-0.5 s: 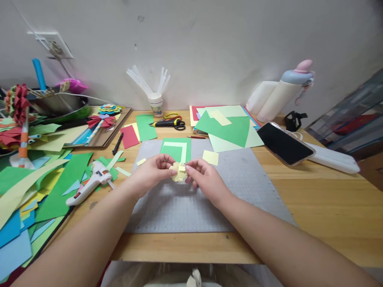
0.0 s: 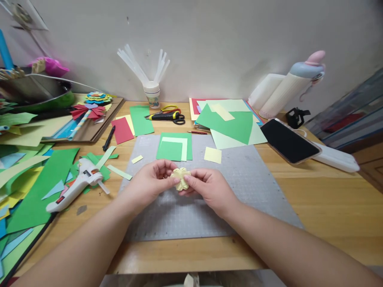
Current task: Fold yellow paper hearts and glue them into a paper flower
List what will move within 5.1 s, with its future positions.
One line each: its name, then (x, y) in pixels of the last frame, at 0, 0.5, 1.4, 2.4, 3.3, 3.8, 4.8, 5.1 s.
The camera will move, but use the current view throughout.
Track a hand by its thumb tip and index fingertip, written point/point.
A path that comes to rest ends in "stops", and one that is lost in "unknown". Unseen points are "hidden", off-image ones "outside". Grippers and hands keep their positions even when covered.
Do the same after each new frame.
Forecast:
yellow paper flower: (181, 179) (183, 174) (182, 175) (189, 193) (184, 177) (183, 179) (182, 176) (181, 176)
left hand: (185, 179)/(178, 171) (185, 179)/(180, 179) (186, 174)/(178, 178) (178, 191)/(185, 192) (185, 172)/(176, 179) (186, 175)/(179, 179) (187, 176)/(179, 181) (187, 174)/(182, 182)
right hand: (181, 176)/(180, 182) (185, 173)/(182, 177) (184, 173)/(179, 176) (189, 178)/(190, 197) (182, 176)/(184, 187) (181, 177)/(181, 188) (183, 175)/(187, 184) (183, 176)/(184, 185)

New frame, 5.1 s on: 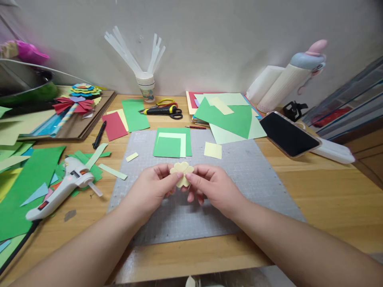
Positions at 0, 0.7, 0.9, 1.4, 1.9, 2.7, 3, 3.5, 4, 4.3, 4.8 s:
yellow paper flower: (182, 174) (180, 169) (188, 181) (193, 193) (186, 174) (184, 174) (184, 177) (183, 177) (187, 195) (190, 203) (191, 205)
left hand: (188, 172)/(183, 180) (180, 170)/(182, 173) (179, 178)/(184, 181) (181, 184)/(190, 190) (186, 175)/(180, 161) (189, 175)/(180, 181) (192, 178)/(184, 184) (191, 177)/(185, 182) (174, 201)/(180, 196) (178, 197)/(181, 205) (178, 204)/(183, 207)
right hand: (184, 174)/(185, 183) (191, 166)/(188, 172) (192, 165)/(193, 189) (192, 186)/(193, 196) (188, 172)/(186, 181) (185, 173)/(187, 184) (184, 177)/(188, 187) (184, 177)/(187, 186) (212, 208)/(211, 208) (215, 211)/(204, 218) (211, 213)/(205, 220)

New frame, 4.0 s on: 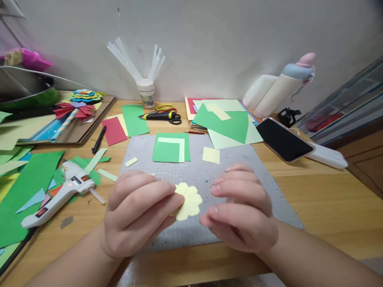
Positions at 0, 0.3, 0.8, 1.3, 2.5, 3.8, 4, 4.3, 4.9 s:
yellow paper flower: (187, 201) (189, 209) (190, 211) (178, 177) (182, 182) (190, 208) (192, 206) (192, 196) (186, 184)
left hand: (174, 207)/(180, 202) (178, 203)/(180, 211) (178, 210)/(183, 213) (185, 178)/(183, 179) (183, 180)/(187, 185) unknown
right hand: (210, 213)/(210, 213) (213, 216)/(203, 224) (210, 219)/(204, 226) (185, 188)/(185, 188) (188, 197)/(189, 179) (193, 199)/(193, 204) (192, 196)/(194, 202) (191, 186)/(196, 194) (188, 182)/(196, 189)

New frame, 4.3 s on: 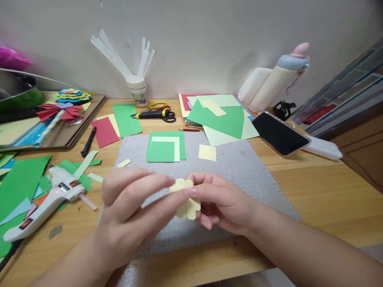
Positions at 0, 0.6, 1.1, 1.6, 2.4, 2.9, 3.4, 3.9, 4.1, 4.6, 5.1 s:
yellow paper flower: (185, 199) (180, 186) (178, 186) (180, 190) (172, 179) (188, 210) (186, 207) (180, 184) (182, 174) stops
small yellow paper square: (143, 178) (143, 178) (143, 178) (143, 178) (143, 178) (143, 178) (143, 178) (143, 178) (143, 178) (143, 178) (149, 193)
left hand: (167, 194)/(187, 196) (183, 187)/(177, 192) (184, 188)/(176, 192) (186, 186)/(180, 196) (170, 181)/(172, 183) (168, 202)/(184, 203) (169, 203)/(185, 207) (147, 176)/(161, 168) (132, 159)/(132, 157) (123, 178)/(142, 175) (132, 184)/(152, 183)
right hand: (184, 188)/(190, 196) (181, 183)/(190, 190) (179, 186)/(188, 191) (186, 175)/(191, 188) (189, 167)/(186, 187) (186, 197)/(187, 210) (184, 201)/(186, 211) (180, 181)/(185, 187) (183, 172)/(188, 179) stops

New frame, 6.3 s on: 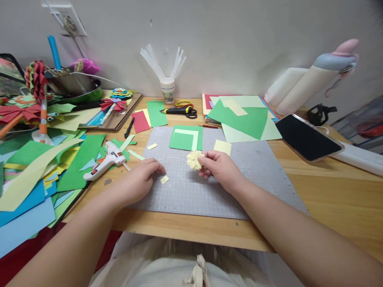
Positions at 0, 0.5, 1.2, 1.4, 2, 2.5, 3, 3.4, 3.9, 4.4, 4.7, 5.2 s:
yellow paper flower: (195, 160) (195, 161) (195, 161) (195, 161) (195, 161) (195, 161) (195, 161) (188, 174) (187, 179) (191, 182) (190, 182) (186, 191)
small yellow paper square: (165, 179) (167, 195) (169, 195) (169, 195) (170, 194) (167, 185) hidden hidden hidden hidden hidden hidden
left hand: (147, 179)/(164, 176) (149, 195)/(167, 195) (153, 205)/(162, 195) (153, 198)/(168, 193) (150, 204)/(168, 198) (151, 195)/(166, 188) (157, 187)/(165, 171) (159, 195)/(179, 182) (169, 203)/(181, 183) (173, 210)/(181, 184) (175, 183)/(181, 178) (175, 180)/(173, 189)
right hand: (196, 159)/(200, 165) (196, 160)/(200, 165) (196, 159)/(200, 165) (196, 160)/(200, 166) (196, 160)/(200, 166) (196, 160)/(199, 166) (196, 159)/(199, 166) (190, 171)/(188, 176) (189, 176)/(193, 179) (193, 178)/(192, 182) (192, 178)/(192, 185) (189, 188)/(188, 192)

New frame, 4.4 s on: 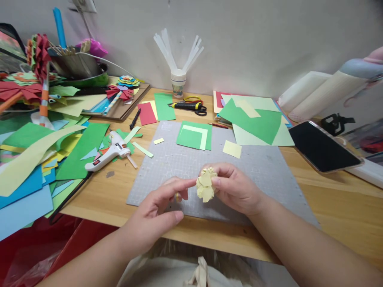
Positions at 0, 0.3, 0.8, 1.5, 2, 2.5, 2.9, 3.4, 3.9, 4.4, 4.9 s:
yellow paper flower: (206, 184) (205, 184) (199, 193) (203, 191) (203, 186) (200, 186) (200, 183) (194, 184) stops
left hand: (183, 212)/(195, 185) (187, 184)/(194, 179) (188, 180)/(183, 189) (175, 170)/(177, 175) (184, 179)/(189, 173) (191, 185)/(188, 188) (185, 178)/(181, 186) (182, 182)/(185, 184) (183, 192)/(195, 187) (185, 191)/(192, 189) (190, 183)/(186, 185)
right hand: (209, 180)/(207, 183) (209, 180)/(206, 187) (204, 190)/(202, 194) (206, 187)/(206, 191) (207, 183)/(205, 187) (202, 183)/(202, 188) (203, 181)/(202, 186) (194, 183)/(202, 189) (196, 183)/(201, 187) (194, 181)/(200, 191) (193, 183)/(196, 193)

